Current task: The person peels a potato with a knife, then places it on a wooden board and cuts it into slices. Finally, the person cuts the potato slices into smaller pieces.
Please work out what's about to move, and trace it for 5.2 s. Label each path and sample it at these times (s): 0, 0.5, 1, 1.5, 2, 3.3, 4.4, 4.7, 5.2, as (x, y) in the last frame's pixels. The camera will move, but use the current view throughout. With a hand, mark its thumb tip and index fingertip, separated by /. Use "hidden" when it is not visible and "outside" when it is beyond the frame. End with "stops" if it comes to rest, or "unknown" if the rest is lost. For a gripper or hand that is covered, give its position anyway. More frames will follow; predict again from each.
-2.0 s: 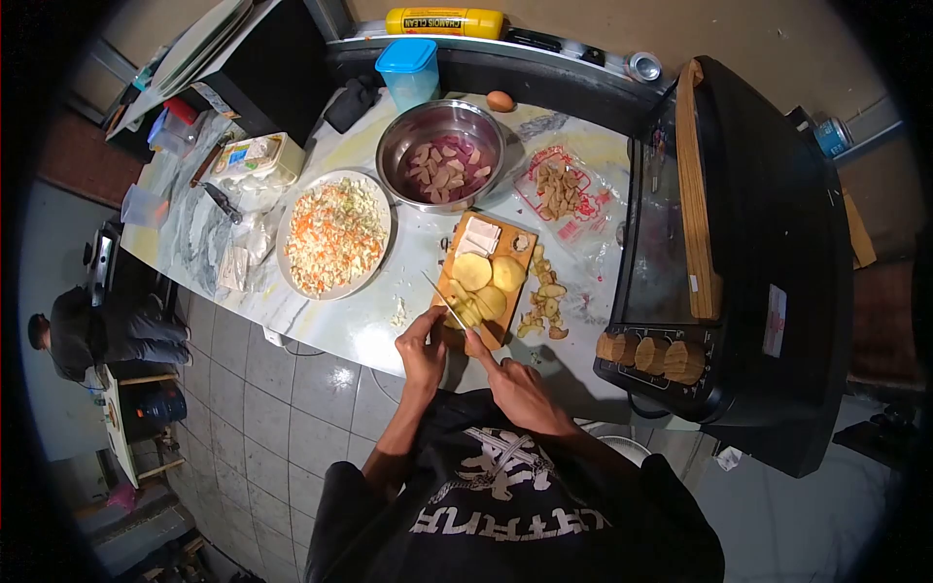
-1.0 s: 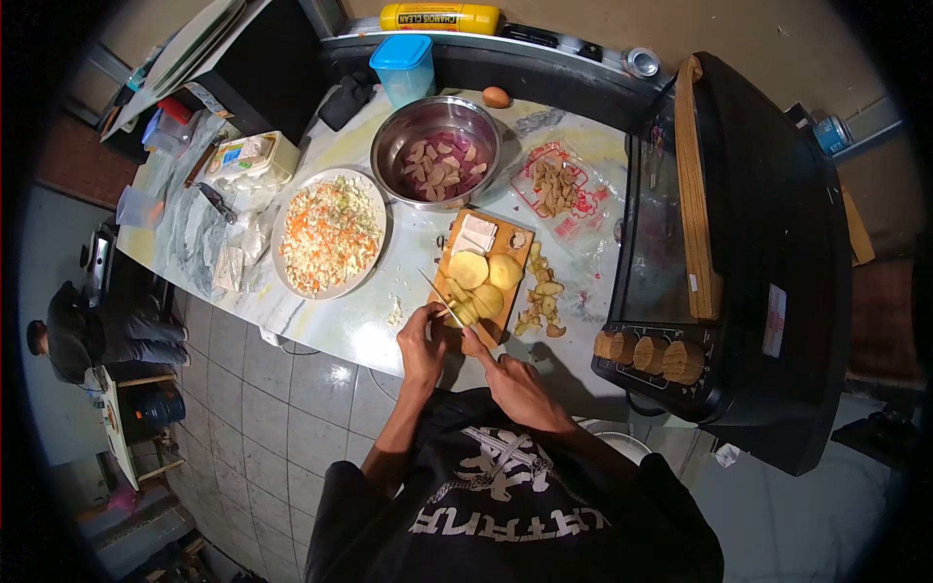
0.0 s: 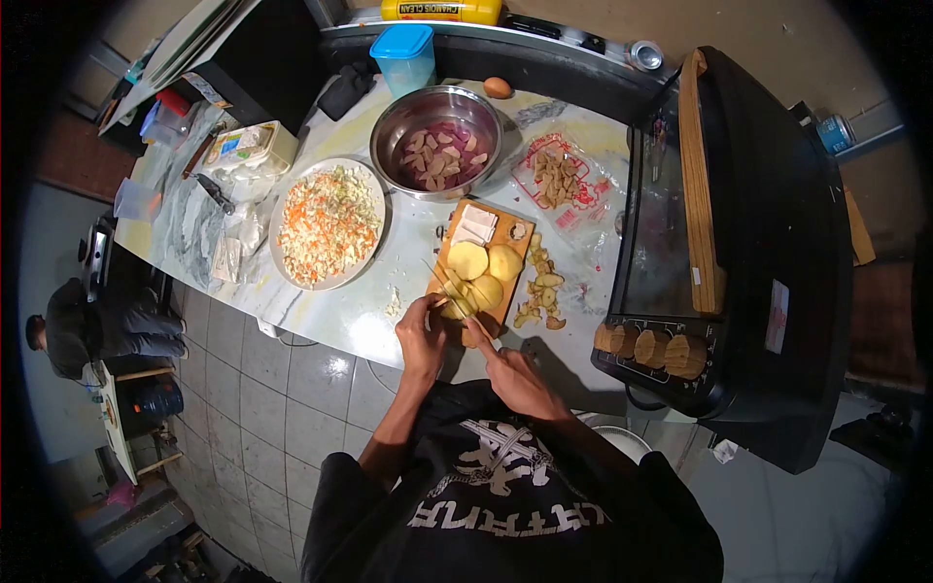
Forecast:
left hand: (437, 319)/(436, 296) (437, 319)/(439, 301) (423, 300)/(416, 289) (433, 295)/(427, 287) (433, 300)/(432, 291) (428, 311)/(430, 296) (425, 312)/(427, 299) (425, 312)/(427, 298) (429, 302)/(426, 292)
right hand: (497, 366)/(479, 318) (493, 359)/(475, 310) (494, 360)/(471, 315) (495, 360)/(479, 313) (489, 362)/(468, 316) (478, 361)/(461, 308) (483, 365)/(466, 315) (482, 360)/(463, 310) (483, 356)/(464, 309)

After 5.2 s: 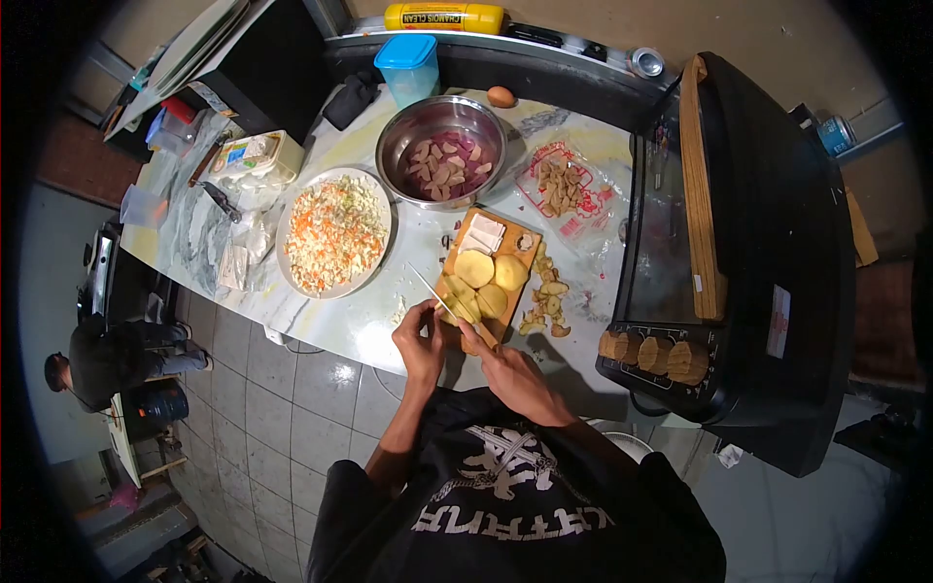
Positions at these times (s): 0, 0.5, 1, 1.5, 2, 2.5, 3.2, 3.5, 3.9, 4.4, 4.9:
kitchen knife: (446, 308) (447, 305) (452, 305) (453, 305) (454, 304) (456, 309) (476, 301) (474, 302) (471, 307) (473, 311) (457, 313)
left hand: (435, 311)/(433, 301) (437, 325)/(438, 305) (434, 323)/(438, 303) (435, 321)/(436, 300) (440, 320)/(441, 306) (430, 305)/(420, 292) (434, 294)/(438, 282) (435, 294)/(440, 284) (438, 292)/(442, 284) (439, 303)/(436, 290) (439, 307)/(435, 299)
right hand: (489, 364)/(470, 318) (493, 363)/(471, 315) (495, 363)/(474, 315) (494, 364)/(472, 316) (490, 360)/(472, 316) (497, 368)/(477, 321) (507, 355)/(496, 307) (506, 354)/(492, 308) (508, 362)/(490, 317) (509, 363)/(492, 320) (496, 370)/(481, 324)

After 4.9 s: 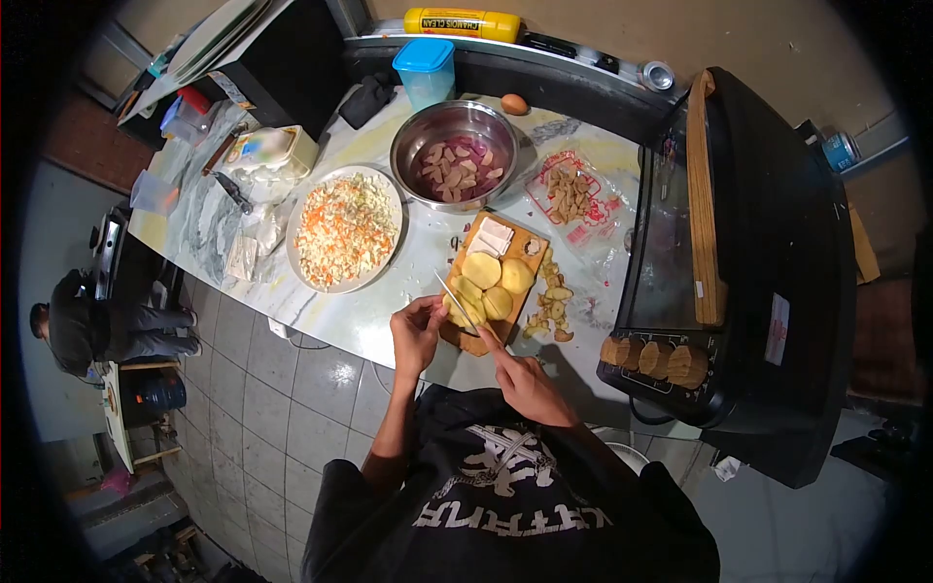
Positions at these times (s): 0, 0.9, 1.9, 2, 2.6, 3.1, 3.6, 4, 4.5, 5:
kitchen knife: (464, 312) (489, 296) (488, 294) (488, 294) (510, 282) (531, 278) (538, 271) (540, 274) (501, 292) (497, 295)
round peeled potato slice: (481, 270) (481, 270) (481, 270) (481, 270) (481, 270) (482, 269) (486, 271) (474, 272) (453, 297) (440, 304)
left hand: (446, 306)/(442, 298) (464, 322)/(449, 288) (464, 316)/(450, 283) (463, 317)/(448, 284) (468, 305)/(452, 273) (484, 281)/(470, 251) (485, 269)/(480, 249) (470, 268)/(467, 256) (451, 290)/(448, 281) (423, 290)/(435, 283)
right hand: (499, 370)/(487, 324) (516, 356)/(510, 312) (514, 355)/(510, 310) (515, 356)/(511, 309) (528, 343)/(527, 300) (538, 335)/(544, 293) (543, 331)/(552, 288) (544, 330)/(555, 291) (515, 350)/(517, 323) (515, 352)/(513, 341)

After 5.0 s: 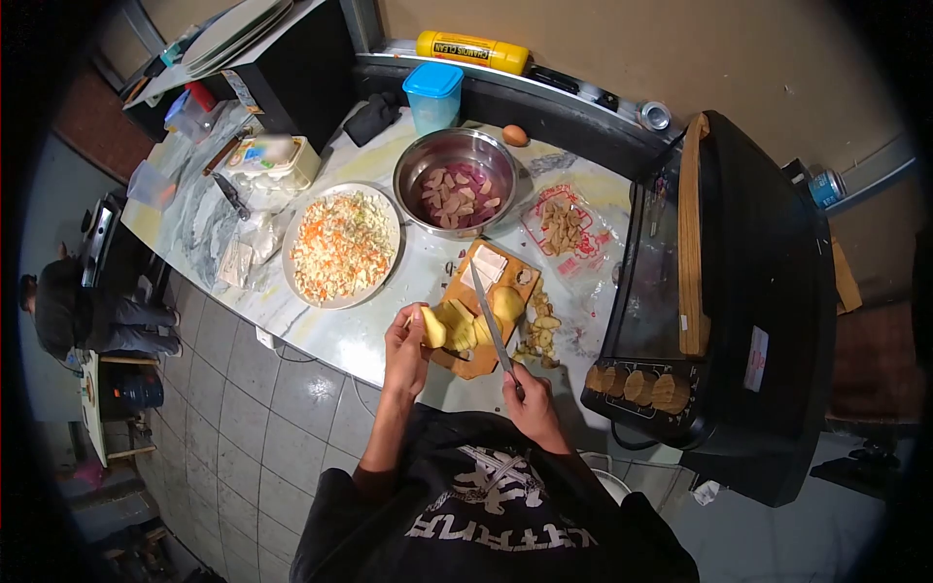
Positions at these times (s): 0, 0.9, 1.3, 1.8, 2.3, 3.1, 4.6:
kitchen knife: (490, 321) (485, 307) (482, 301) (472, 293) (460, 284) (461, 288) (467, 301)
round peeled potato slice: (433, 326) (432, 329) (439, 304) (446, 301) (436, 299) (428, 328) (438, 328)
left hand: (419, 312)/(430, 306) (456, 332)/(440, 307) (455, 309)/(450, 292) (453, 306)/(453, 295) (452, 303)/(451, 293) (443, 328)/(440, 306) (451, 326)/(450, 314)
right hand: (505, 376)/(503, 366) (500, 356)/(506, 351) (498, 349)/(503, 343) (484, 331)/(489, 322) (471, 327)/(479, 310) (466, 335)/(477, 314) (470, 345)/(478, 343)

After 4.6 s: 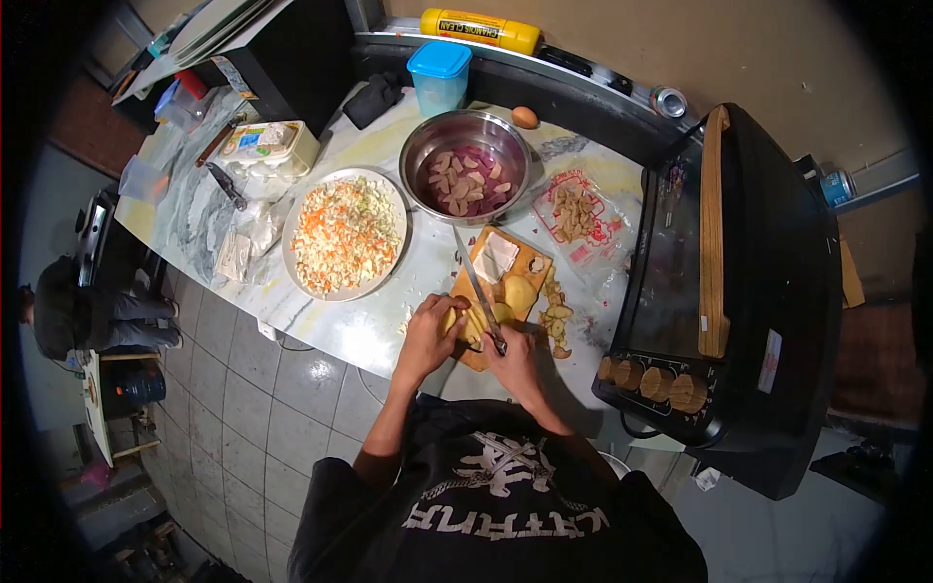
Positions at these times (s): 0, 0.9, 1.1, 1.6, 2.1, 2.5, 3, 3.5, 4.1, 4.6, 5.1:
kitchen knife: (478, 291) (504, 295) (507, 296) (506, 305) (509, 306) (511, 305) (507, 311) (503, 318) stops
round peeled potato slice: (449, 321) (453, 299) (458, 292) (472, 280) stops
left hand: (463, 318)/(462, 306) (468, 304)/(465, 282) (466, 291)/(463, 273) (470, 283)/(468, 271) (465, 285)/(471, 271) (463, 285)/(471, 272) (463, 288)/(473, 275) (463, 290)/(474, 278) (459, 298)/(471, 280) (465, 291)/(471, 280) (465, 292)/(473, 279)
right hand: (482, 336)/(489, 334) (512, 343)/(514, 341) (515, 345)/(517, 342) (527, 361)/(530, 346) (532, 368)/(535, 325) (536, 372)/(535, 327) (532, 382)/(530, 333) (527, 388)/(524, 339) stops

